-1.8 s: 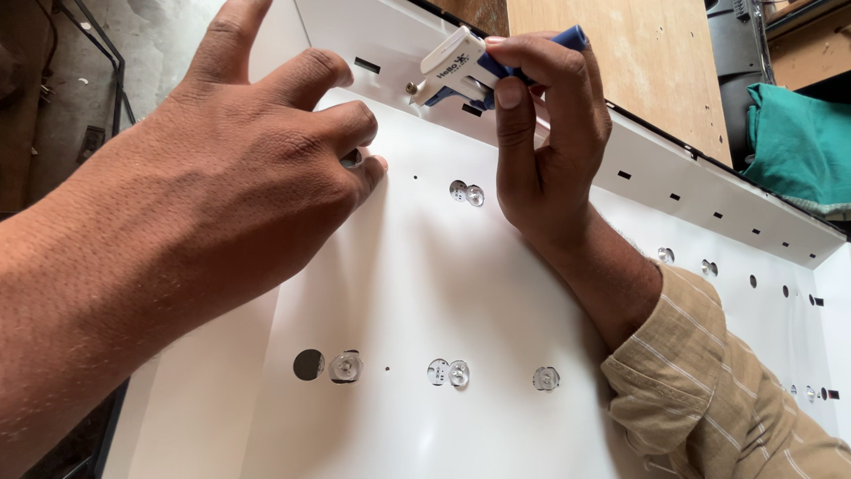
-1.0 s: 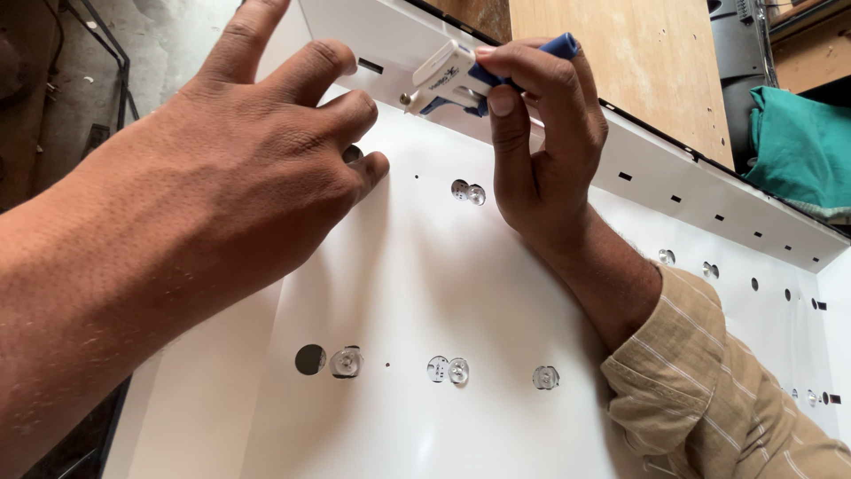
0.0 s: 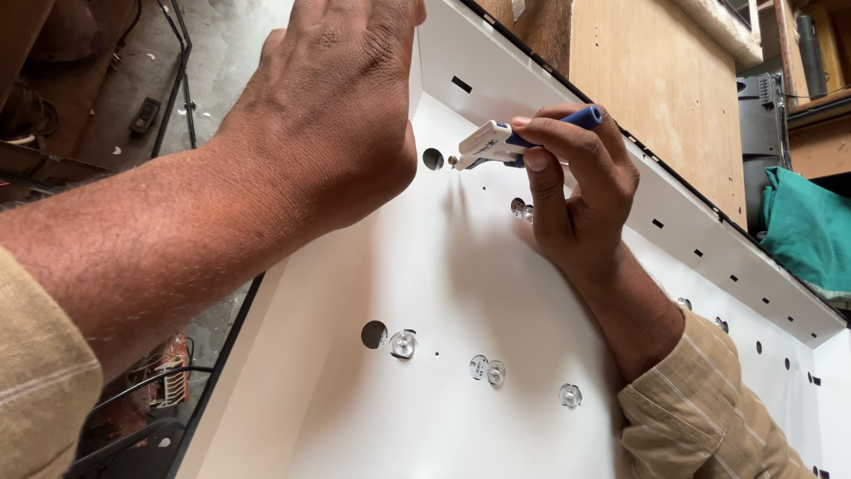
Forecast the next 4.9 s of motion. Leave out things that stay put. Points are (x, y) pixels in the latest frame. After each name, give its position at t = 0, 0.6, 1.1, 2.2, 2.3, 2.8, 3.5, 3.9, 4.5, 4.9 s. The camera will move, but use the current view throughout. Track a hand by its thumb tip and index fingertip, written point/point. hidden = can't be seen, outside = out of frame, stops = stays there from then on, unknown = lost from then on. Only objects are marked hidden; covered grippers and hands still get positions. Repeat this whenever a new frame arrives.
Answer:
blue and white circle cutter: (505, 142) (503, 143) (502, 144) (500, 138) (499, 139) (485, 144) (470, 112) (517, 96) (491, 122) (489, 123)
left hand: (344, 99)/(398, 9) (342, 110)/outside (344, 109)/(384, 4) (352, 114)/outside (353, 114)/outside (342, 98)/outside (337, 158)/(387, 8) (334, 155)/(381, 5) (344, 163)/(379, 2) (343, 163)/outside
right hand: (529, 139)/(523, 124) (525, 140)/(518, 125) (525, 139)/(517, 124) (520, 137)/(513, 118) (521, 138)/(514, 120) (508, 145)/(493, 127) (524, 106)/(531, 69) (573, 91)/(600, 54) (539, 97)/(556, 57) (540, 96)/(557, 59)

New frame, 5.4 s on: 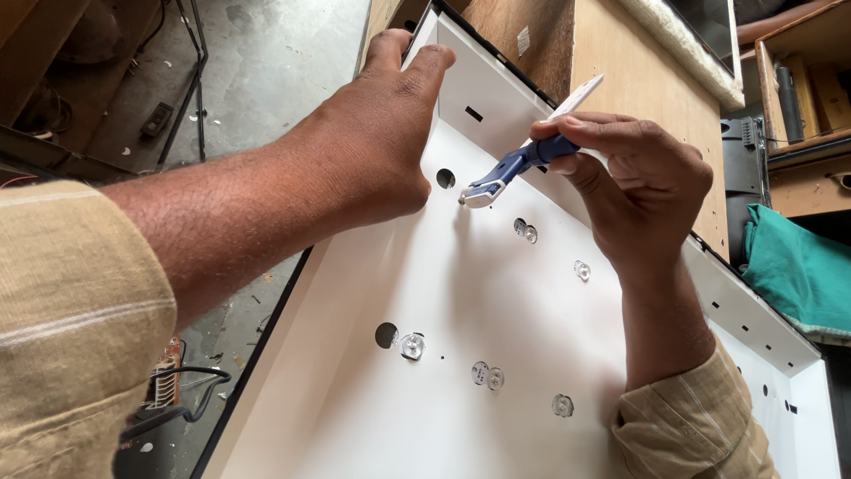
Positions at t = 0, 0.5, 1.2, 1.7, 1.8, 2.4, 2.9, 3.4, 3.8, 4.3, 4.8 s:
blue and white circle cutter: (519, 160) (511, 169) (508, 177) (515, 174) (513, 175) (524, 187) (507, 191) (506, 164) (494, 190) (502, 166) (501, 152)
left hand: (385, 176)/(431, 53) (383, 173)/(430, 52) (388, 167)/(445, 44) (393, 172)/(440, 50) (396, 173)/(442, 46) (397, 170)/(446, 41) (400, 128)/(441, 2) (421, 160)/(436, 25) (424, 155)/(416, 5) (446, 38)/outside (434, 48)/outside
right hand: (554, 151)/(568, 123) (545, 159)/(554, 134) (553, 159)/(563, 142) (571, 148)/(568, 125) (572, 145)/(566, 125) (555, 147)/(576, 119) (534, 168)/(545, 140) (545, 153)/(548, 122) (526, 167)/(533, 127) (536, 144)/(542, 123) (544, 129)/(545, 117)

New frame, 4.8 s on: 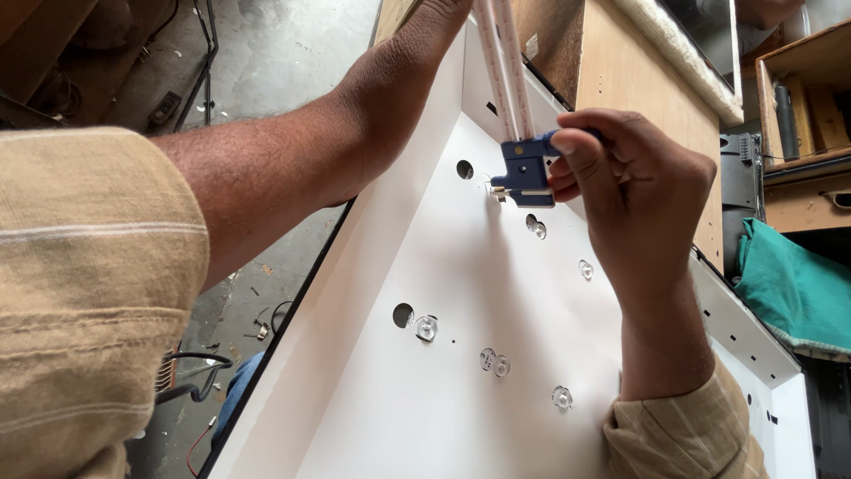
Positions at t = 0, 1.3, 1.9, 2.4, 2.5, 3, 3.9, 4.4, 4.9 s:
blue and white circle cutter: (521, 152) (519, 142) (521, 147) (517, 157) (518, 156) (542, 141) (575, 273) stops
left hand: (460, 49)/outside (456, 43)/outside (462, 57)/outside (470, 70)/(418, 6) (474, 74)/(421, 9) (497, 78)/(445, 9) (456, 214)/(469, 178) (468, 208)/(462, 190) (472, 212)/(461, 199)
right hand: (564, 131)/(564, 120) (564, 111)/(558, 91) (549, 127)/(555, 121) (520, 143)/(548, 131) (519, 140)/(549, 131) (596, 117)/(586, 120) (559, 248)/(567, 219) (500, 206)/(502, 197) (511, 195)/(510, 189)

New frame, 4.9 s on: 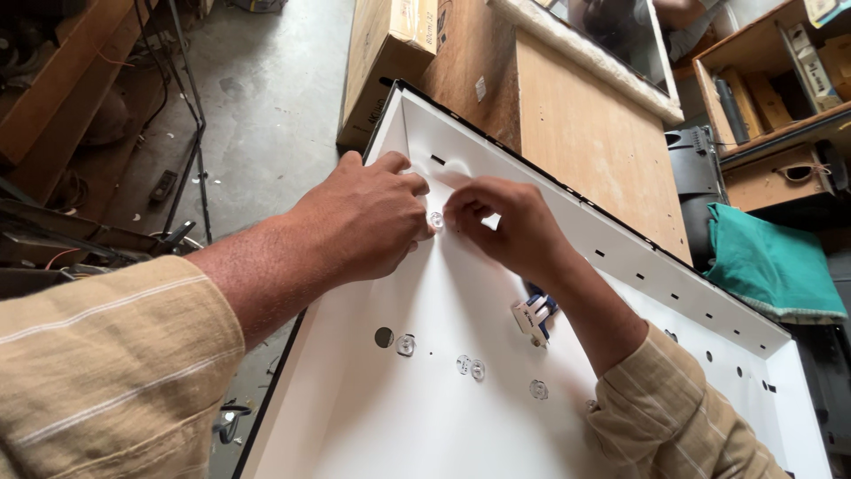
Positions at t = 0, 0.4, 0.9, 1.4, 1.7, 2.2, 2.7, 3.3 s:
metal tweezers: hidden hidden outside outside (674, 473) (649, 294) (495, 226) (480, 245)
left hand: (417, 243)/(408, 231) (419, 223)/(421, 229) unknown
right hand: (453, 218)/(451, 213) (476, 351)/(461, 328) outside (668, 478)/outside (665, 468)/(676, 477) (660, 293)/(652, 263) (478, 219)/(468, 198) (453, 229)/(465, 226)

